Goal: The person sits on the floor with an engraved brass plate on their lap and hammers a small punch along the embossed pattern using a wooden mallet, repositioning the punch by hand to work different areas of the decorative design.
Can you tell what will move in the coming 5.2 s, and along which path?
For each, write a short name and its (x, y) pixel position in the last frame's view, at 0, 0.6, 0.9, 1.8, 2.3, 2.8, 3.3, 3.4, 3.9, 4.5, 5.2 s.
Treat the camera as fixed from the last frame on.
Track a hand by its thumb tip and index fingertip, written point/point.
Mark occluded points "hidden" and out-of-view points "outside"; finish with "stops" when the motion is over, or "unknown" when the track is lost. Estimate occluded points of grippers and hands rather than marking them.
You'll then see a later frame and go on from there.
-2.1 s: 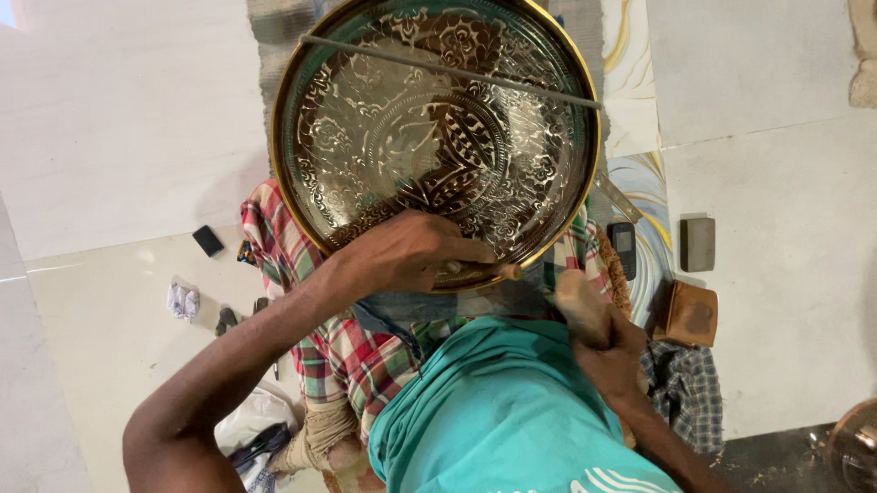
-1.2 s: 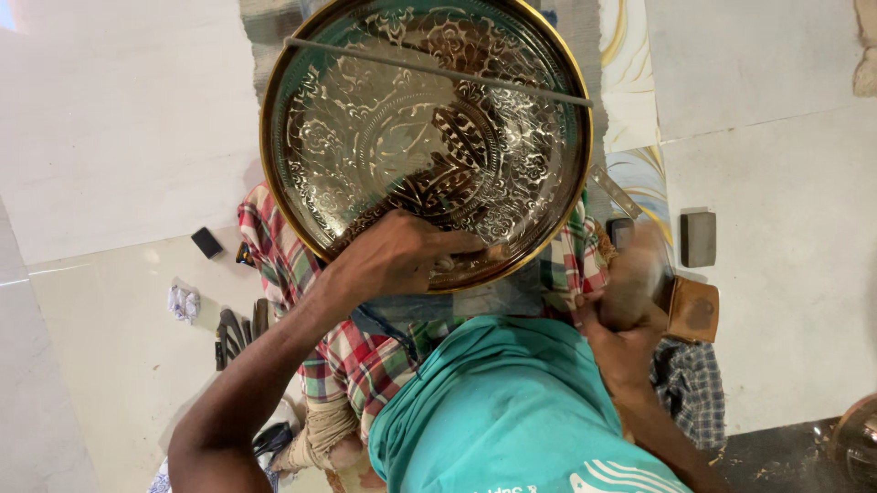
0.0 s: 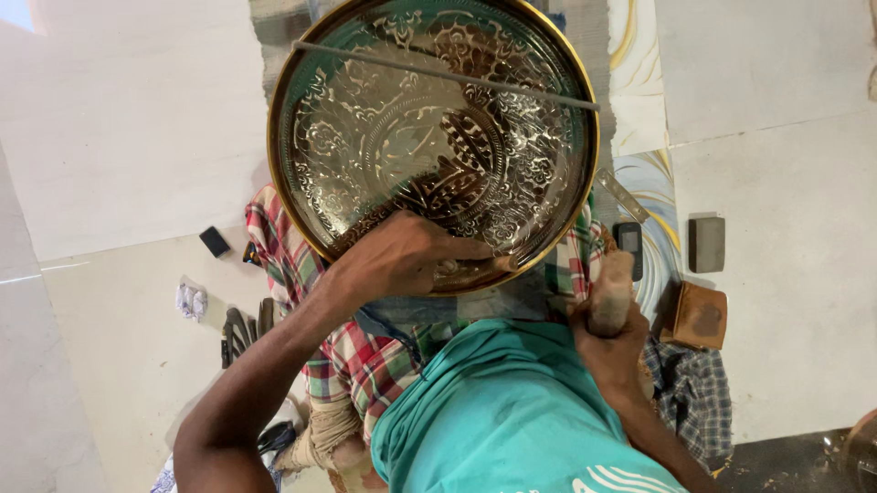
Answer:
wooden mallet: (611, 294) (608, 288) (553, 286) (678, 333) (660, 224) (593, 223) (528, 234) (574, 231) (539, 247) (558, 240) (537, 245)
small metal punch: (493, 262) (490, 256) (484, 259) (478, 248) (478, 246) (474, 249) (478, 254) (480, 254) (482, 260) (471, 253) (486, 261)
left hand: (428, 266)/(488, 246) (433, 267)/(488, 243) (431, 269)/(486, 247) (437, 264)/(480, 243) (429, 262)/(480, 235) (436, 269)/(473, 236) (438, 277)/(476, 240) (431, 281)/(477, 243) (441, 281)/(480, 244) (440, 266)/(469, 237) (442, 282)/(481, 252)
right hand: (572, 313)/(582, 301) (556, 323)/(566, 324) (568, 323)/(575, 310) (575, 310)/(593, 303) (582, 294)/(602, 285) (559, 298)/(566, 274) (549, 300)/(558, 276) (549, 304)/(555, 280) (550, 308)/(558, 287) (556, 316)/(567, 296) (560, 307)/(572, 276)

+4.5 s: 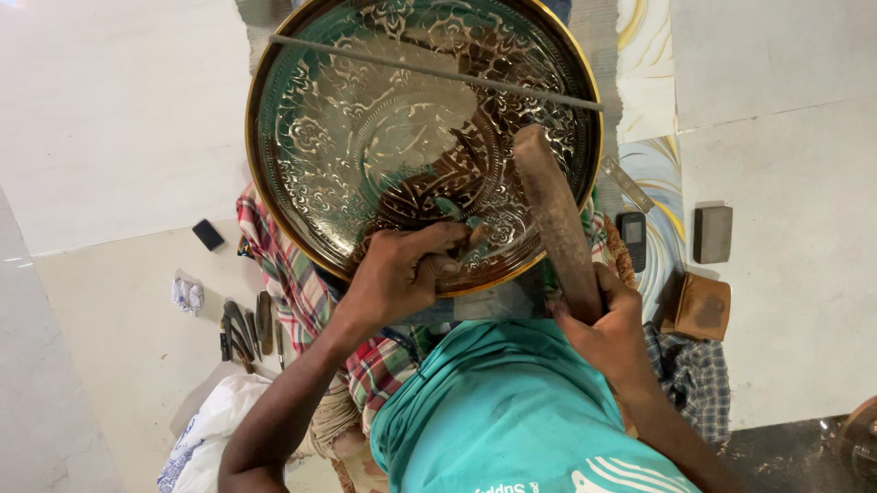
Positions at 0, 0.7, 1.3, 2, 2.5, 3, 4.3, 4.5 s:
wooden mallet: (559, 226) (538, 232) (532, 254) (503, 223) (539, 156) (489, 222) (531, 190) (495, 200)
small metal punch: (469, 242) (485, 250) (489, 263) (456, 245) (458, 239) (454, 251) (437, 236) (444, 237)
left hand: (437, 257)/(467, 227) (439, 273)/(479, 242) (439, 284)/(484, 249) (420, 258)/(455, 231) (419, 259)/(453, 228) (424, 268)/(457, 230) (442, 265)/(440, 234) (436, 257)/(441, 232)
right hand: (556, 304)/(568, 284) (560, 296)/(573, 264) (559, 316)/(566, 297) (553, 305)/(570, 262) (568, 266)/(574, 227) (565, 284)/(572, 246) (541, 301)/(554, 277) (554, 290)/(564, 252)

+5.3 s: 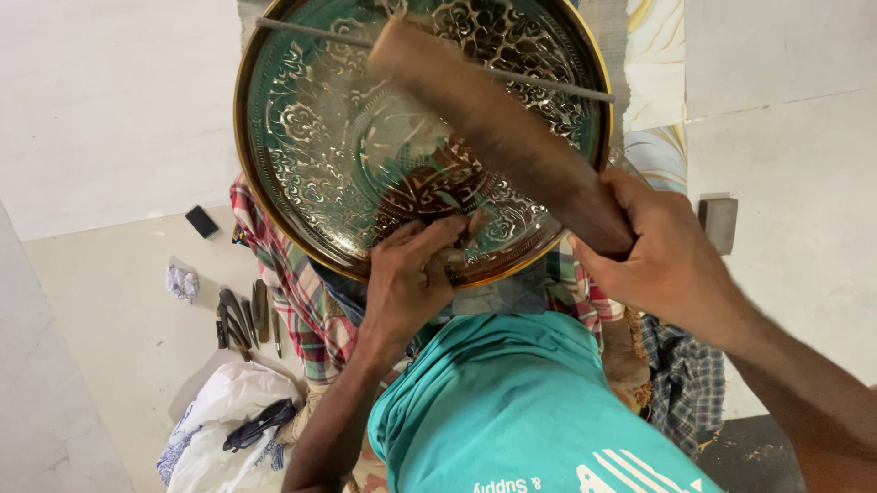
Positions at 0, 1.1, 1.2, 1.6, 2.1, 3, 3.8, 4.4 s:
wooden mallet: (504, 140) (573, 160) (517, 165) (477, 102) (397, 148) (426, 196) (412, 173) (395, 137)
small metal punch: (469, 231) (433, 229) (435, 231) (442, 231) (446, 232) (448, 244) (441, 229) (457, 223)
left hand: (434, 255)/(461, 220) (428, 249)/(432, 219) (428, 252)/(436, 223) (425, 252)/(441, 223) (427, 255)/(440, 224) (435, 270)/(439, 222) (433, 247)/(442, 230) (433, 250)/(450, 220)
right hand: (577, 250)/(584, 214) (541, 296)/(561, 270) (541, 284)/(567, 248) (544, 238)/(553, 203) (564, 248)/(554, 202) (563, 252)/(549, 192) (557, 248)/(540, 200) (542, 230)/(536, 174)

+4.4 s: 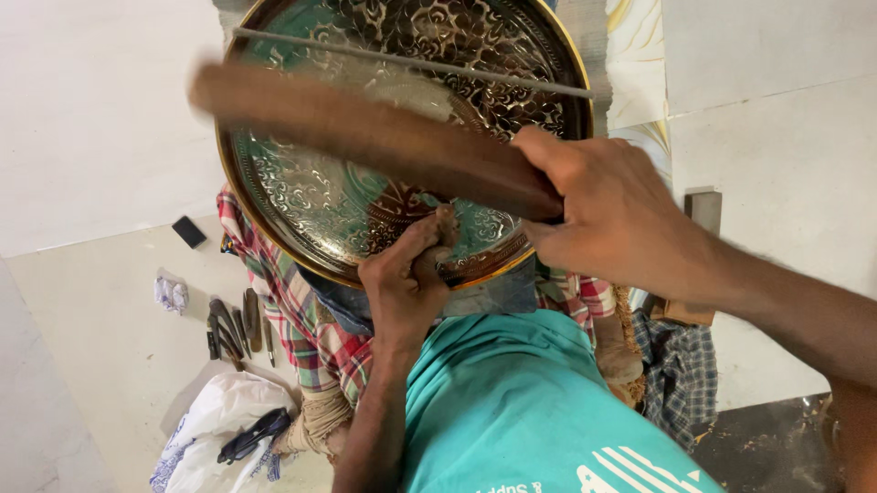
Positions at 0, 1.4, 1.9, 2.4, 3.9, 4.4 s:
wooden mallet: (381, 140) (448, 117) (396, 183) (393, 209) (377, 189) (370, 204)
small metal punch: (447, 225) (403, 237) (434, 239) (430, 256) (399, 235) (420, 243)
left hand: (424, 253)/(440, 222) (413, 252)/(409, 220) (416, 249)/(428, 221) (421, 251)/(426, 227) (421, 249)/(411, 229) (422, 254)/(408, 233)
right hand: (532, 228)/(524, 173) (496, 250)/(503, 202) (531, 241)/(504, 170) (539, 242)/(510, 180) (540, 234)/(518, 181) (540, 240)/(522, 198)

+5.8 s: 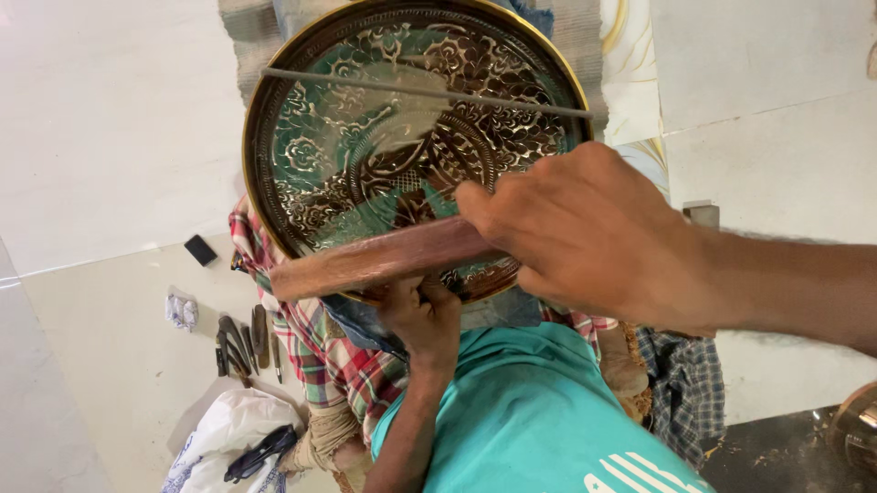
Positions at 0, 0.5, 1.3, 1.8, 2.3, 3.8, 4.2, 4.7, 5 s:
wooden mallet: (391, 256) (367, 231) (340, 221) (358, 166) (550, 241) (555, 232) (587, 196) (541, 208) (507, 230)
small metal punch: hidden hidden (432, 258) (396, 246) (487, 255) (485, 257) (483, 253) (485, 255) (479, 261)
left hand: (422, 273)/(419, 246) (422, 268)/(422, 243) (425, 271)/(419, 233) (431, 258)/(411, 232) (452, 275)/(488, 236) (445, 276)/(485, 244) (443, 279)/(481, 238) (440, 284)/(479, 242) (449, 288)/(483, 243)
right hand: (523, 255)/(498, 206) (520, 243)/(485, 187) (509, 242)/(479, 184) (518, 253)/(518, 214) (557, 320)/(568, 296) (554, 322)/(563, 293) (563, 295)/(575, 271) (567, 296)/(570, 250) (566, 295)/(575, 256)

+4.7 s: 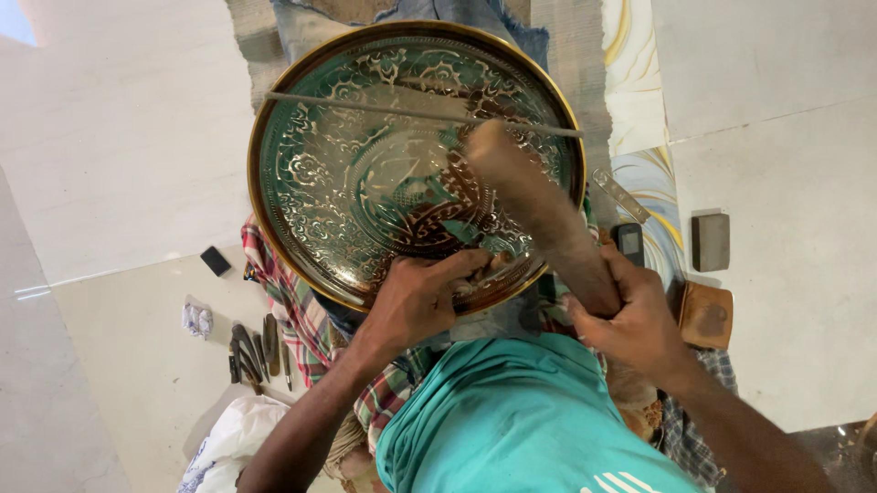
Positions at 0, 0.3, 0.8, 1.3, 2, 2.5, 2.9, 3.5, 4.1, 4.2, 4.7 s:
wooden mallet: (545, 219) (512, 240) (567, 216) (535, 240) (552, 230) (525, 241) (555, 197) (511, 224) (506, 238) (543, 211) (513, 232)
left hand: (445, 294)/(483, 253) (454, 298)/(487, 254) (467, 300)/(490, 258) (476, 303)/(494, 259) (450, 290)/(481, 256) (450, 293)/(484, 251) (441, 281)/(480, 246) (442, 284)/(479, 248) (449, 290)/(486, 250) stops
right hand: (572, 307)/(574, 260) (571, 306)/(581, 266) (577, 310)/(582, 272) (568, 314)/(578, 281) (586, 315)/(590, 281) (583, 320)/(589, 279) (576, 290)/(588, 257) (572, 297)/(578, 256) (578, 301)/(578, 261) (577, 295)/(581, 259) (579, 298)/(588, 258)

